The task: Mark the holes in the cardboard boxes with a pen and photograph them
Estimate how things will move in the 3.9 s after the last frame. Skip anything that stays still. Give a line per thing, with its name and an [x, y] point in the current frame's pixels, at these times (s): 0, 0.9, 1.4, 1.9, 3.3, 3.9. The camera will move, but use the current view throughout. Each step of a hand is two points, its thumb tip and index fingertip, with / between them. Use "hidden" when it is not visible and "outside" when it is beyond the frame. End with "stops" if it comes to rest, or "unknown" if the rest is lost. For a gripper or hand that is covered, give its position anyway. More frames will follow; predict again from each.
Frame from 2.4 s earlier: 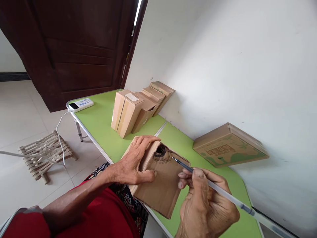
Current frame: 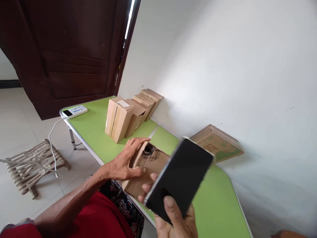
plain cardboard box with a marked corner hole: [144, 171] [134, 169] [144, 174] [146, 171] [134, 152] [105, 127]
smartphone: [179, 180] [152, 177] [191, 186] hidden hidden [168, 170]
left hand: [145, 172]/[152, 141] [146, 176]/[151, 141] [141, 168]/[146, 139] [140, 166]/[146, 137] [89, 148]/[103, 132] [93, 146]/[78, 129]
right hand: [168, 191]/[166, 180] [145, 190]/[146, 170] [183, 183]/[180, 177] unknown

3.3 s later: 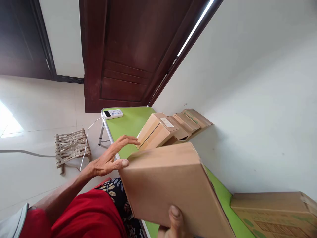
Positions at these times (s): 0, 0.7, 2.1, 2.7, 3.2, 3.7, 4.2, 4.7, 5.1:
plain cardboard box with a marked corner hole: [173, 188] [141, 139] stops
green-printed coconut cardboard box: [275, 215] [275, 215] outside outside [221, 217] [213, 208] [219, 206] [268, 237] outside
left hand: [130, 165]/[142, 147] [123, 153]/[114, 131] outside/[252, 220] outside/[197, 194] [153, 185]/[168, 164] [170, 163]/[170, 162] [184, 174]/[183, 166] [199, 181]/[202, 173] [218, 184]/[216, 165]
right hand: [167, 199]/[177, 191] [159, 178]/[178, 173] outside outside outside/[197, 226] [183, 236]/[208, 233] outside/[213, 221] unknown

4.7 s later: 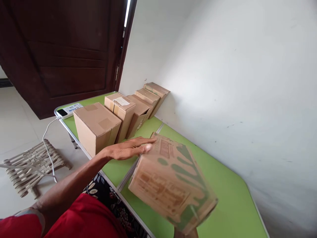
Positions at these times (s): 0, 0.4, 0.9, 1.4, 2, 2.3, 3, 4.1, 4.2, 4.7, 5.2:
green-printed coconut cardboard box: [172, 182] [180, 181] [166, 170] [160, 184] [152, 215] [162, 214] [169, 216] [168, 229] [167, 224] [167, 219] [161, 216]
black and clear pen: [179, 209] [179, 209] [179, 209] [179, 209] [179, 209] [179, 209] [179, 209] hidden hidden [183, 221] [226, 230]
left hand: [152, 147]/[158, 138] [159, 144]/[164, 127] [145, 138]/[153, 127] [146, 172]/[154, 130] [150, 197]/[157, 148] [160, 207]/[174, 152] [165, 194]/[174, 147] [159, 210]/[182, 160] [161, 206]/[178, 155] [163, 203]/[174, 148] [163, 210]/[178, 153]

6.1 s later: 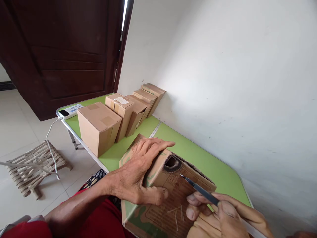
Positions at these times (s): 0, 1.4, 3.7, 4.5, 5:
green-printed coconut cardboard box: [163, 195] [151, 182] [151, 187] [146, 179] [149, 151]
black and clear pen: [223, 208] [193, 201] stops
smartphone: hidden hidden [179, 202] [172, 198] [167, 195]
left hand: [166, 197]/[177, 146] [150, 166]/[152, 130] [143, 169]/[150, 132] [139, 163]/[142, 128] [133, 147]/[140, 131]

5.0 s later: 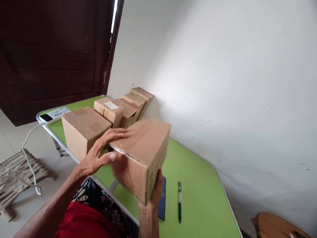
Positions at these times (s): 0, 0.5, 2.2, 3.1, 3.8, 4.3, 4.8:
plain cardboard box with a marked corner hole: [84, 130] [84, 130] [84, 130] [146, 161] [151, 175] [146, 160] [145, 170]
green-printed coconut cardboard box: [140, 157] [197, 145] [205, 147] stops
left hand: [123, 156]/[131, 138] [174, 156]/[170, 138] [146, 139]/[147, 118] [90, 182]/[117, 145] [105, 139]/[128, 145] [131, 141]/[135, 131] [144, 157]/[148, 141]
right hand: [164, 169]/[148, 159] [187, 162]/[195, 153] [149, 145]/[149, 146] [155, 175]/[155, 164] unknown

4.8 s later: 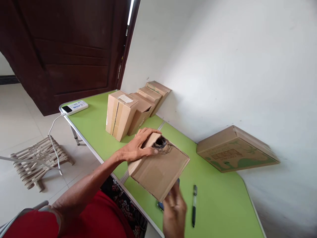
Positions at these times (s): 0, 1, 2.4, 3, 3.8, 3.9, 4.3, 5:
plain cardboard box with a marked corner hole: [158, 165] [163, 168] [157, 166] [160, 166] [158, 159] [159, 160] [160, 161] [158, 161]
black and clear pen: [194, 206] [194, 206] [209, 178] [225, 187] [195, 191] [192, 191] [189, 191] hidden
smartphone: [161, 205] [161, 205] [161, 205] [161, 205] [161, 205] [161, 205] [161, 205] [179, 203]
left hand: [158, 152]/[162, 136] [168, 158]/[177, 140] [161, 156]/[167, 136] [161, 156]/[167, 135] [154, 149]/[158, 131] [155, 150]/[158, 132] [156, 150]/[159, 131] [153, 149]/[157, 131]
right hand: [162, 185]/[164, 173] [177, 146]/[177, 145] [182, 158]/[179, 155] [193, 159]/[190, 161] [190, 191]/[198, 203] [187, 193]/[191, 203] [180, 192]/[185, 198] [180, 204]/[175, 198]

